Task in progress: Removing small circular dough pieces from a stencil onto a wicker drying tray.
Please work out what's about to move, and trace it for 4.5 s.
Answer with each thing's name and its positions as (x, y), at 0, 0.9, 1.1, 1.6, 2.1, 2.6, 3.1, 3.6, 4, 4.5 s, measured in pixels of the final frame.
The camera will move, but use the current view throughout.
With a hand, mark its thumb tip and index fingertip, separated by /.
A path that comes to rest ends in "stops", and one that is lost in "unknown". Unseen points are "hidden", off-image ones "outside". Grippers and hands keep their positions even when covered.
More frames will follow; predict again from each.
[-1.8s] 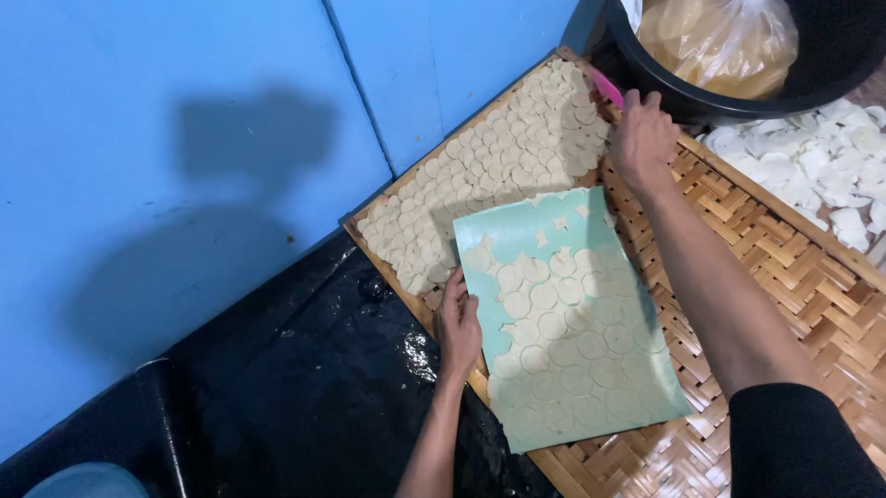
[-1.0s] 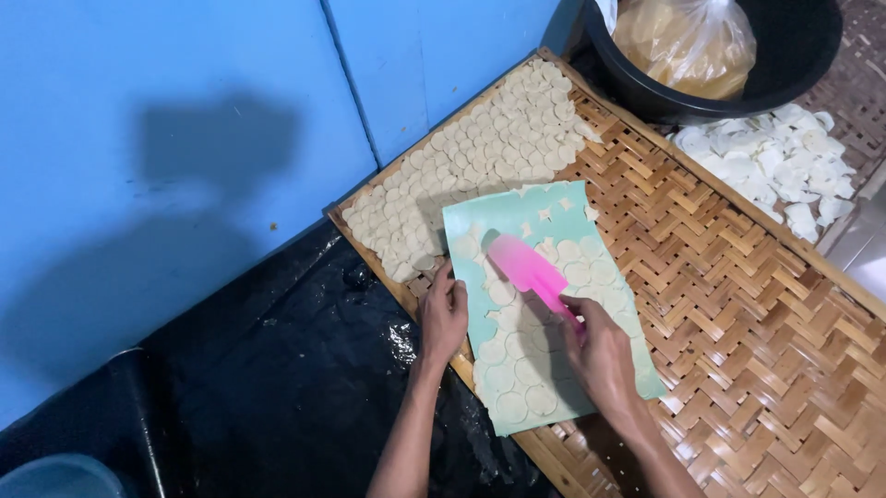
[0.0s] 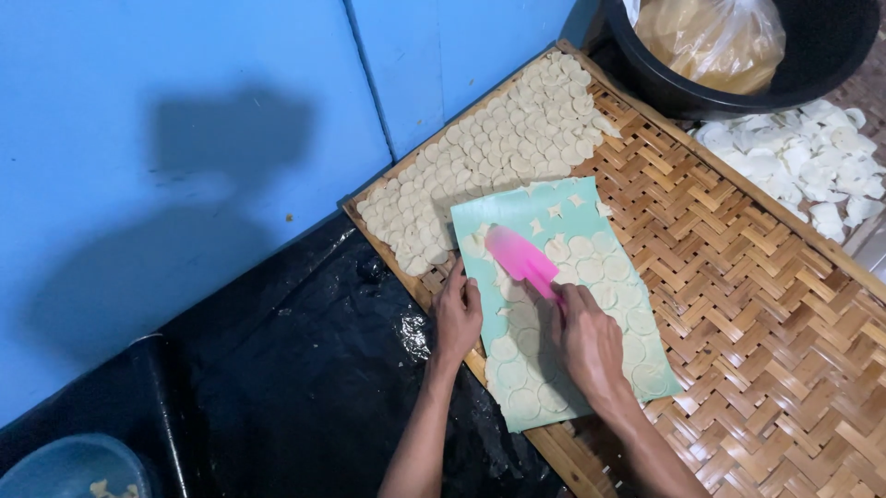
pink spatula: (527, 263) (515, 266) (520, 259) (628, 116) (624, 86) (611, 150) (593, 269) (582, 275) (571, 277) (567, 277)
round dough piece: (473, 246) (471, 241) (479, 230) (599, 88) (596, 76) hidden hidden hidden hidden hidden
right hand: (553, 304)/(556, 290) (543, 301)/(541, 294) (553, 299)/(547, 290) (635, 151)/(645, 146) (635, 111)/(646, 101) (634, 189)/(642, 176) (621, 315)/(630, 297) (614, 315)/(617, 301) (598, 316)/(601, 302) (593, 313)/(601, 301)

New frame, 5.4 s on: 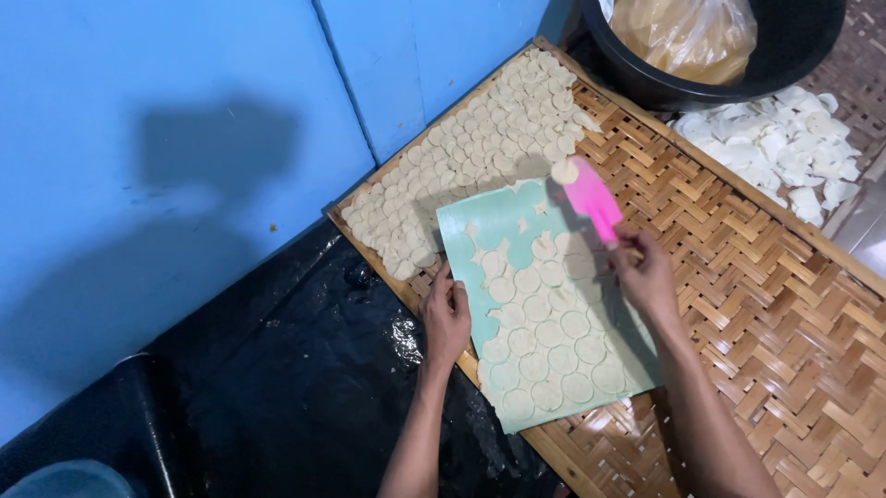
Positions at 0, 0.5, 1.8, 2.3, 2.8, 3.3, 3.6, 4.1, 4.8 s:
pink spatula: (595, 201) (610, 95) (545, 260) (558, 241) (525, 269) (547, 240) (551, 285) (560, 247) (531, 284)
round dough piece: (565, 172) (586, 74) hidden hidden hidden hidden hidden hidden hidden
right hand: (612, 246)/(613, 234) (616, 122)/(626, 119) (587, 299)/(586, 278) (588, 281)/(591, 267) (571, 303)/(566, 284) (577, 281)/(581, 266) (599, 322)/(595, 303) (597, 287)/(600, 273) (575, 317)/(571, 303)

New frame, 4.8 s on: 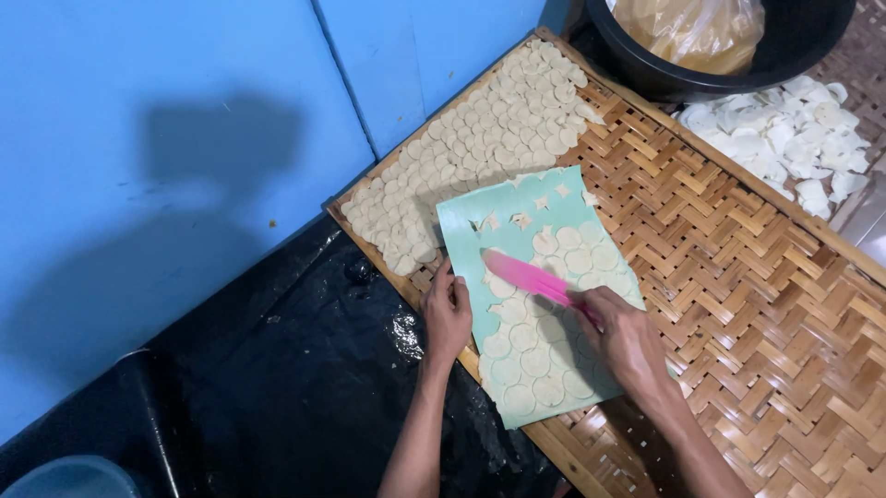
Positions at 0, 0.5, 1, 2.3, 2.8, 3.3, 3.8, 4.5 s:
pink spatula: (533, 278) (528, 238) (572, 229) (614, 165) (613, 106) (629, 105) (653, 249) (638, 250)
round dough piece: (494, 260) (494, 260) (494, 260) (581, 135) (582, 82) hidden hidden hidden
right hand: (578, 311)/(573, 297) (564, 280)/(563, 265) (599, 270)/(605, 259) (629, 208)/(631, 204) (629, 131)/(634, 132) (649, 147)/(657, 136) (672, 286)/(688, 279) (661, 280)/(668, 274)

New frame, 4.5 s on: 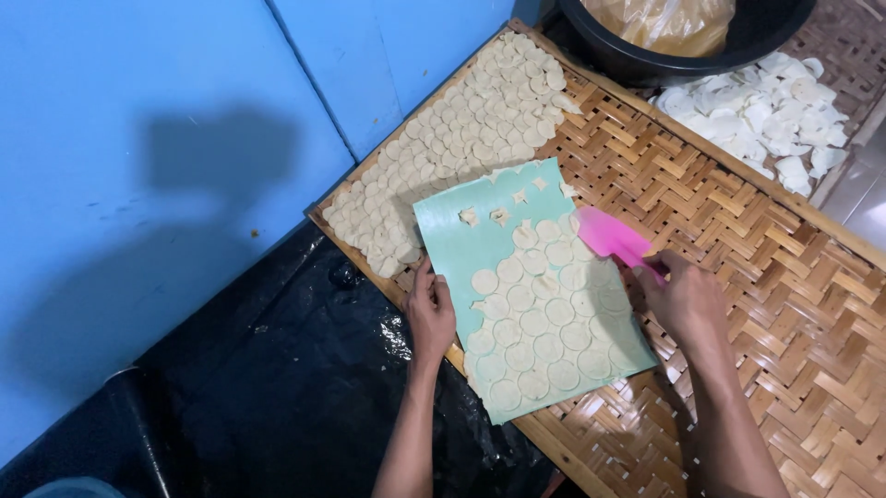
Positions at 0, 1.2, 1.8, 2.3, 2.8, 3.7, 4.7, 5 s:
pink spatula: (616, 239) (596, 87) (605, 82) (605, 231) (601, 238) (593, 232) (616, 242) (594, 246)
round dough piece: (570, 224) (568, 65) hidden hidden hidden hidden hidden hidden
right hand: (639, 268)/(646, 262) (608, 121)/(616, 116) (634, 124)/(634, 103) (635, 258)/(643, 251) (632, 267)/(640, 258) (628, 266)/(635, 251) (649, 275)/(658, 263) (631, 274)/(636, 264)

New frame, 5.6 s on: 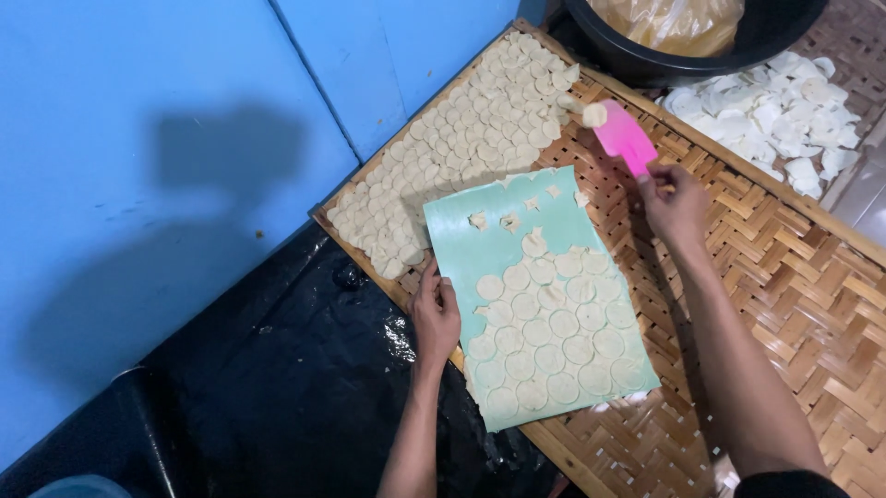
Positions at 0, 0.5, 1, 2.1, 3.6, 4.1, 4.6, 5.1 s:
pink spatula: (626, 138) (601, 99) (607, 181) (585, 221) (561, 245) (560, 231) (491, 270) (547, 221)
round dough piece: (594, 115) (574, 75) hidden hidden hidden hidden hidden hidden
round dough piece: (534, 245) (534, 245) (534, 245) (534, 245) (518, 228) (517, 210) (449, 258) (505, 195)
left hand: (446, 281)/(440, 255) (446, 278)/(440, 254) (434, 277)/(427, 252) (435, 278)/(425, 253) (435, 280)/(427, 255) (434, 279)/(425, 255) (455, 278)/(448, 268) (457, 278)/(442, 274)
right hand: (643, 178)/(651, 171) (619, 129)/(625, 116) (632, 223)/(640, 209) (611, 258)/(619, 245) (595, 278)/(595, 278) (594, 267)/(589, 265) (529, 298)/(525, 298) (576, 258)/(572, 257)

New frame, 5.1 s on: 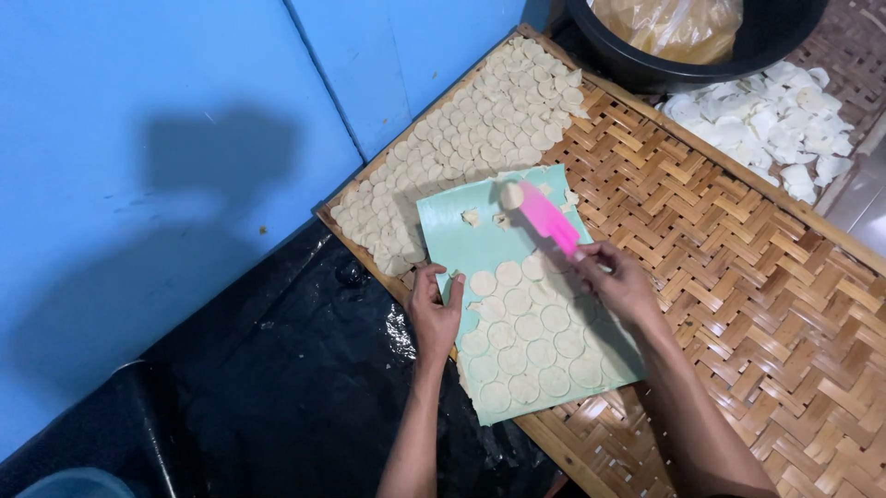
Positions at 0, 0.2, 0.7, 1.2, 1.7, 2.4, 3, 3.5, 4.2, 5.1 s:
pink spatula: (550, 221) (603, 171) (614, 112) (623, 108) (561, 251) (533, 287) (575, 221) (615, 94) (623, 96) (613, 286)
round dough piece: (511, 195) (571, 146) (586, 87) (583, 101) (583, 101) (583, 101) (583, 101) hidden hidden hidden
round dough piece: (482, 282) (482, 282) (482, 282) (482, 282) (482, 282) (482, 282) (535, 194) (584, 72) hidden hidden
left hand: (461, 277)/(446, 273) (456, 275)/(453, 273) (455, 272)/(447, 281) (440, 273)/(432, 250) (441, 275)/(439, 273) (434, 278)/(425, 249) (435, 278)/(425, 248) (437, 273)/(426, 245) (429, 274)/(409, 245) (447, 263)/(447, 252)
right hand: (578, 259)/(574, 258) (621, 212)/(622, 211) (626, 140)/(630, 146) (649, 144)/(653, 130) (605, 282)/(603, 266) (575, 314)/(575, 298) (601, 259)/(601, 251) (628, 125)/(636, 120) (648, 136)/(656, 117) (646, 327)/(653, 308)

